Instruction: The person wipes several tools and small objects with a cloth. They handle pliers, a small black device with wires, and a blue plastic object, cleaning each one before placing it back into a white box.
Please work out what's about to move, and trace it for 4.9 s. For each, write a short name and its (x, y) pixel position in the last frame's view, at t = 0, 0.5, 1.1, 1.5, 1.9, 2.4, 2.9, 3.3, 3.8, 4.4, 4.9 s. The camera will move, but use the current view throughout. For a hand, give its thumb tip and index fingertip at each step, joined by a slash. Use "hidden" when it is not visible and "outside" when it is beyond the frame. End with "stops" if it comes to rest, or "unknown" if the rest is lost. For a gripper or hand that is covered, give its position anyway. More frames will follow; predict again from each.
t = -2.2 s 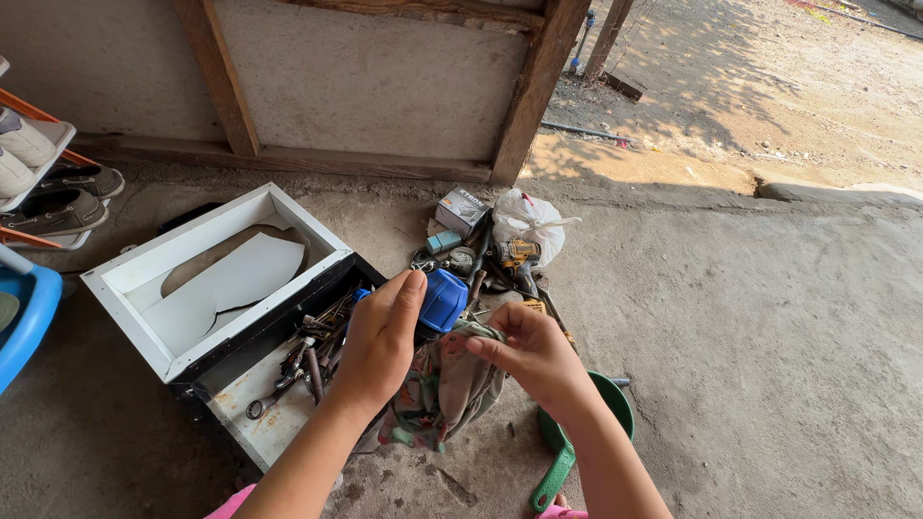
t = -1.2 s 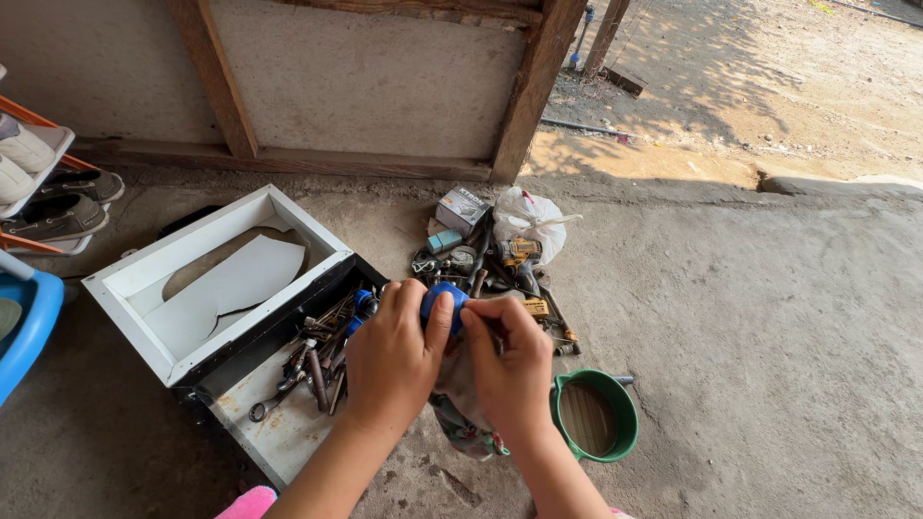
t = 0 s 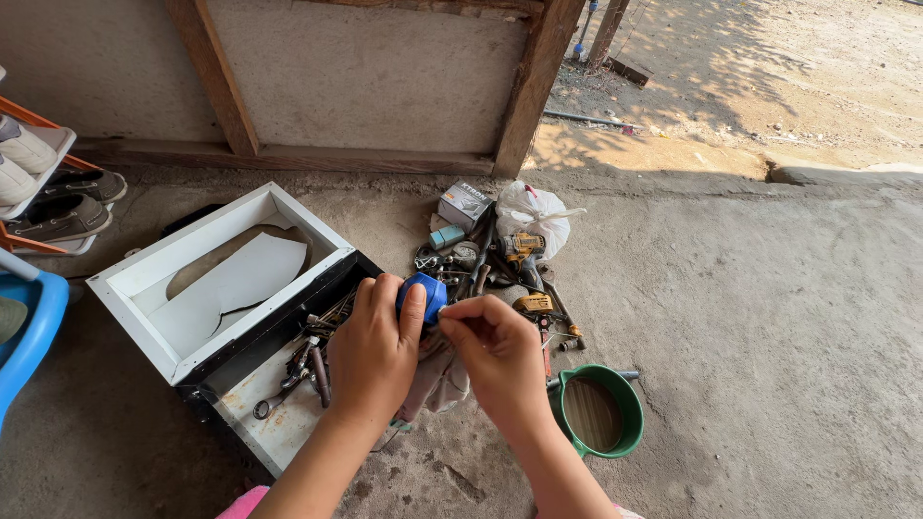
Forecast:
blue and black plastic elbow pipe fitting: (421, 304) (441, 310) (485, 326) (529, 330) (547, 323) (560, 335) (533, 332) (501, 361) (503, 346) (429, 273) (446, 303)
green-grey floral cloth: (437, 379) (478, 372) (489, 421) (562, 368) (550, 396) (565, 397) (561, 379) (534, 330) (485, 367) (480, 319) (532, 338)
left hand: (417, 289)/(404, 295) (455, 333)/(425, 280) (487, 353)/(469, 317) (536, 360)/(511, 313) (537, 354)/(536, 294) (540, 353)/(545, 318) (545, 367)/(522, 308) (513, 401)/(505, 342) (512, 387)/(506, 356) (402, 261)/(452, 253) (413, 281)/(464, 295)
right hand: (445, 324)/(445, 317) (489, 305)/(491, 297) (495, 335)/(497, 326) (571, 312)/(571, 306) (582, 329)/(584, 322) (582, 323)/(586, 319) (593, 308)/(586, 307) (557, 292)/(549, 287) (539, 296)/(534, 284) (511, 371)/(508, 356) (625, 297)/(610, 294)

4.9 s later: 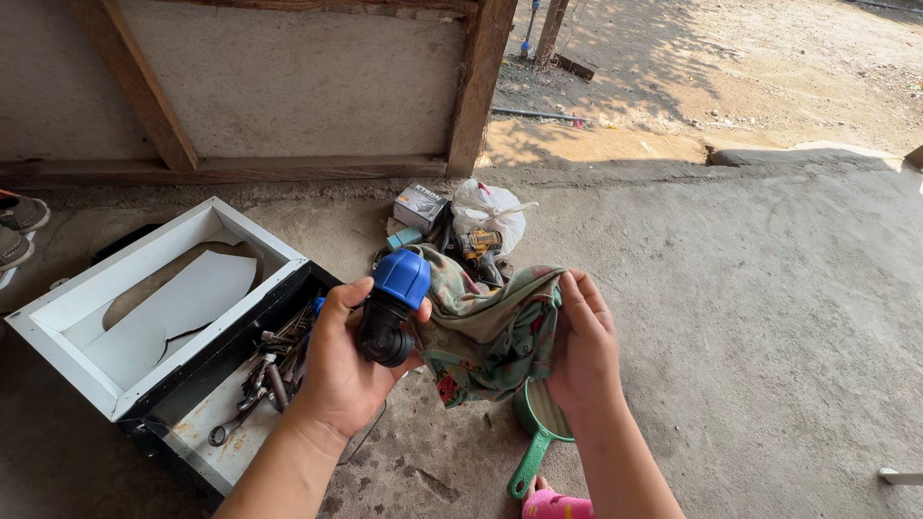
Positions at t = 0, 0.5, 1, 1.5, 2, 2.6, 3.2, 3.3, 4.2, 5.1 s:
blue and black plastic elbow pipe fitting: (394, 303) (419, 326) (397, 306) (392, 315) (401, 327) (406, 324) (392, 304) (375, 298) (424, 326) (406, 322)
green-grey floral cloth: (483, 329) (452, 375) (412, 368) (412, 371) (426, 384) (434, 373) (467, 324) (468, 330) (456, 376) (419, 385)
left hand: (358, 284)/(412, 293) (401, 310)/(419, 337) (386, 306)/(406, 326) (394, 317)/(393, 341) (410, 332)/(400, 348) (386, 306)/(419, 342) (397, 312)/(408, 320) (382, 302)/(393, 303) (402, 298)/(435, 324) (376, 304)/(388, 308)
right hand: (569, 280)/(554, 278) (459, 298)/(462, 291) (420, 321)/(413, 307) (416, 332)/(419, 317) (435, 328)/(441, 317) (436, 337)/(435, 326) (515, 286)/(513, 279) (522, 285)/(521, 280) (473, 287)/(477, 282) (429, 367)/(413, 349)

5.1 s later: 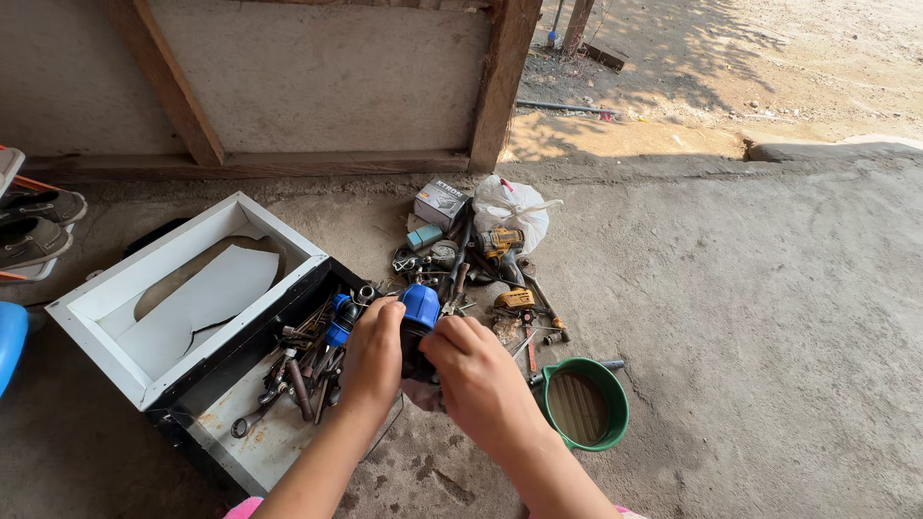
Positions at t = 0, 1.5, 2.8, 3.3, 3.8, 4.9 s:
blue and black plastic elbow pipe fitting: (417, 321) (411, 302) (427, 315) (366, 280) (375, 293) (410, 274)
green-grey floral cloth: (427, 388) (434, 371) (483, 360) (429, 313) (435, 326) (433, 303)
left hand: (387, 302)/(399, 306) (389, 298)/(399, 281) (392, 294)/(431, 297) (332, 269)/(356, 259) (339, 269)/(390, 264) (383, 273)/(409, 265)
right hand: (437, 369)/(421, 350) (420, 342)/(427, 324) (513, 288)/(509, 286) (480, 307)/(454, 329) (475, 298)/(455, 311) (415, 352)/(425, 321)

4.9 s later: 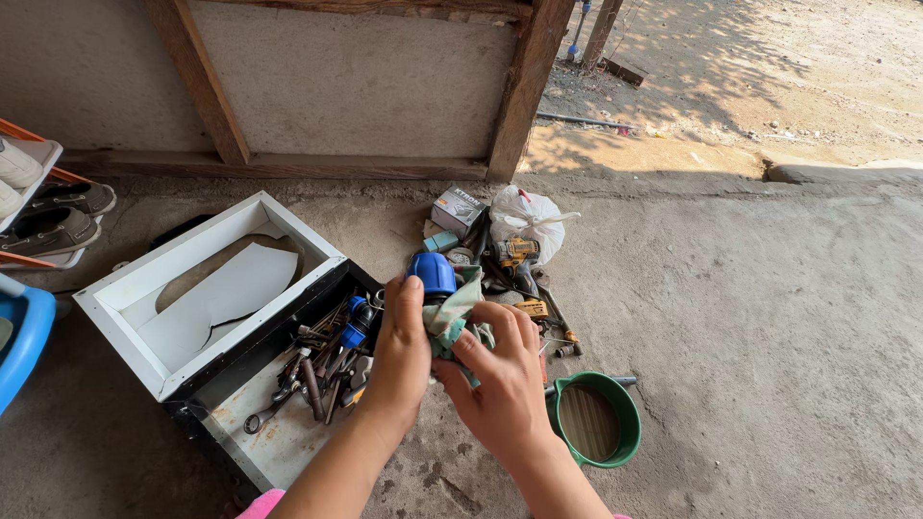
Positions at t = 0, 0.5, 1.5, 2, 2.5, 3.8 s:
blue and black plastic elbow pipe fitting: (433, 285) (452, 294) (451, 322) (452, 322) (453, 304) (464, 299)
green-grey floral cloth: (457, 317) (469, 324) (475, 383) (466, 379) (507, 366) (471, 376)
left hand: (407, 284)/(432, 277) (439, 291)/(450, 289) (441, 305)/(460, 301) (438, 310)/(456, 314) (416, 301)/(457, 329) (475, 315)/(462, 280)
right hand: (437, 365)/(448, 335) (461, 361)/(469, 330) (488, 336)/(490, 313) (483, 334)/(494, 323) (569, 303)/(557, 286) (487, 328)/(472, 328)

